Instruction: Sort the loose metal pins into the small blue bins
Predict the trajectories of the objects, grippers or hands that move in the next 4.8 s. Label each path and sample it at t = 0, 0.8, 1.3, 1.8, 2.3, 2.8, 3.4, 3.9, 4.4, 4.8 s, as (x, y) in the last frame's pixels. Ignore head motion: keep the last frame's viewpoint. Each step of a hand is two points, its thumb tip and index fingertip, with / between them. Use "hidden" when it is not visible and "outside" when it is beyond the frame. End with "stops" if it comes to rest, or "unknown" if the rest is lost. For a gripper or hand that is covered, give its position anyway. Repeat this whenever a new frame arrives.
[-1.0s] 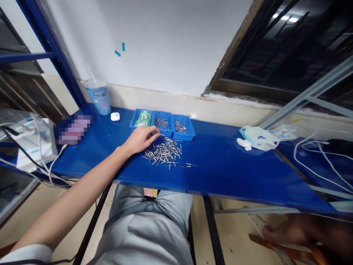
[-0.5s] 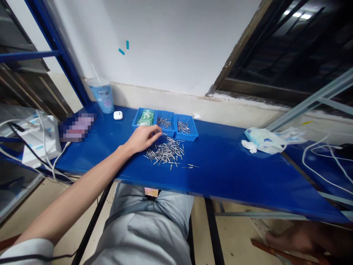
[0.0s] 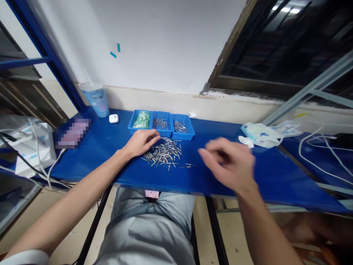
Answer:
thin metal pin: (163, 138) (161, 134) (163, 138) (162, 136) (164, 133) (191, 115) hidden hidden hidden hidden
thin metal pin: hidden hidden hidden hidden hidden (153, 146) (159, 139) stops
left hand: (160, 138)/(159, 140) (159, 135)/(158, 137) (161, 140)/(161, 142) (160, 138)/(160, 141) (158, 137)/(158, 139) (151, 144)/(153, 144) (155, 140)/(154, 142) (158, 136)/(158, 137) (160, 138)/(159, 142) (160, 139)/(158, 143)

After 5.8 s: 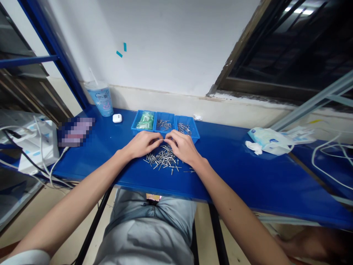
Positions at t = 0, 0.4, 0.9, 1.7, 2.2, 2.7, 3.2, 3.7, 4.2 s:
thin metal pin: (164, 140) (164, 139) (184, 127) hidden hidden hidden hidden hidden hidden
thin metal pin: hidden hidden hidden (161, 145) (165, 136) (165, 138) stops
left hand: (163, 141)/(160, 145) (163, 141)/(161, 144) (159, 136)/(158, 140) (159, 144)/(159, 145) (160, 135)/(160, 136) (162, 139)/(163, 138) (161, 141)/(163, 141) stops
right hand: (166, 139)/(165, 141) (167, 138)/(165, 142) (187, 126)/(185, 130) (189, 125)/(186, 128) (171, 137)/(169, 137) (169, 138)/(166, 140) (164, 142)/(163, 140) (166, 140)/(165, 141) (166, 139)/(164, 141)

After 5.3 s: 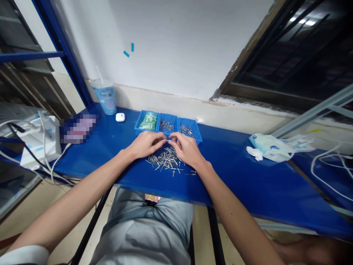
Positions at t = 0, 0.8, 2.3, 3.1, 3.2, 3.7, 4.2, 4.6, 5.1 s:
thin metal pin: (168, 139) (173, 134) hidden hidden hidden hidden hidden hidden hidden
thin metal pin: hidden hidden (169, 139) (166, 143) (166, 143) (167, 140) (168, 139) (185, 130) hidden
left hand: (166, 141)/(166, 143) (164, 137)/(163, 139) (165, 140)/(166, 137) (163, 143)/(165, 144) (163, 143)/(166, 143) (166, 142)/(166, 143) (166, 139)/(165, 141) (164, 137)/(162, 140) (166, 154)/(167, 152)
right hand: (170, 141)/(168, 140) (182, 133)/(177, 136) (172, 141)/(170, 144) (166, 144)/(165, 141) (166, 144)/(165, 142) (168, 142)/(166, 142) (172, 138)/(168, 140) (188, 130)/(183, 133) (187, 129)/(184, 132)

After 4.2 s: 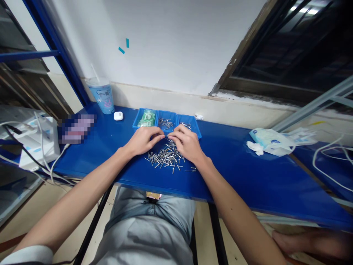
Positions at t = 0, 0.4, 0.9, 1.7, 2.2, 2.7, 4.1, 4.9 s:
thin metal pin: (167, 136) (183, 127) hidden hidden hidden hidden hidden hidden
thin metal pin: hidden hidden (166, 149) (165, 137) (166, 138) (164, 140) (167, 137) (195, 115)
left hand: (164, 136)/(164, 138) (162, 135)/(161, 138) (165, 151)/(166, 150) (161, 134)/(160, 135) (163, 139)/(164, 140) (162, 141)/(164, 140) (163, 138)/(162, 141) (164, 142)/(163, 141)
right hand: (171, 136)/(167, 138) (186, 126)/(182, 129) (185, 125)/(183, 129) (169, 140)/(169, 140) (168, 139)/(166, 142) (165, 141)/(163, 139) (172, 136)/(170, 140) (197, 121)/(195, 120)

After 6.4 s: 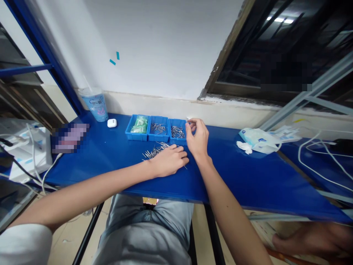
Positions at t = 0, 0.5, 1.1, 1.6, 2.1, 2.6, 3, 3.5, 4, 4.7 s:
left hand: (182, 164)/(183, 164) (182, 159)/(182, 159) (163, 136)/(167, 135) (160, 138)/(163, 137) (160, 139)/(162, 138) (161, 139)/(162, 142) stops
right hand: (188, 124)/(187, 123) (186, 124)/(186, 123) (168, 137)/(167, 140) (166, 137)/(163, 138) (164, 140)/(160, 138) (164, 138)/(164, 144) (167, 136)/(163, 139) (169, 136)/(168, 141) (163, 140)/(162, 145) (165, 138)/(165, 142)

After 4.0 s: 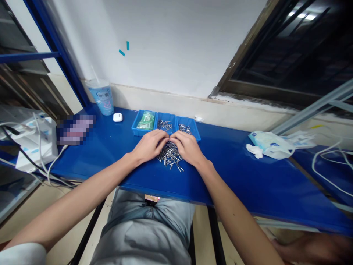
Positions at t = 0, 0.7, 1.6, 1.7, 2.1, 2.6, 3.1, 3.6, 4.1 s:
thin metal pin: (169, 138) (170, 137) (185, 127) hidden hidden hidden hidden hidden hidden
thin metal pin: hidden hidden hidden hidden (165, 147) (168, 139) (167, 138) (167, 139) (169, 136)
left hand: (168, 139)/(169, 141) (168, 136)/(167, 139) (163, 147)/(162, 147) (163, 148)/(163, 148) (163, 148)/(164, 149) (164, 138)/(164, 139) (164, 137)/(164, 138) (165, 139)/(165, 141) (165, 137)/(163, 139)
right hand: (171, 138)/(169, 143) (173, 136)/(173, 140) (187, 127)/(185, 129) (184, 129)/(182, 132) (179, 132)/(178, 136) (171, 141)/(170, 140) (172, 139)/(169, 141) (170, 139)/(167, 141) (174, 136)/(172, 139)

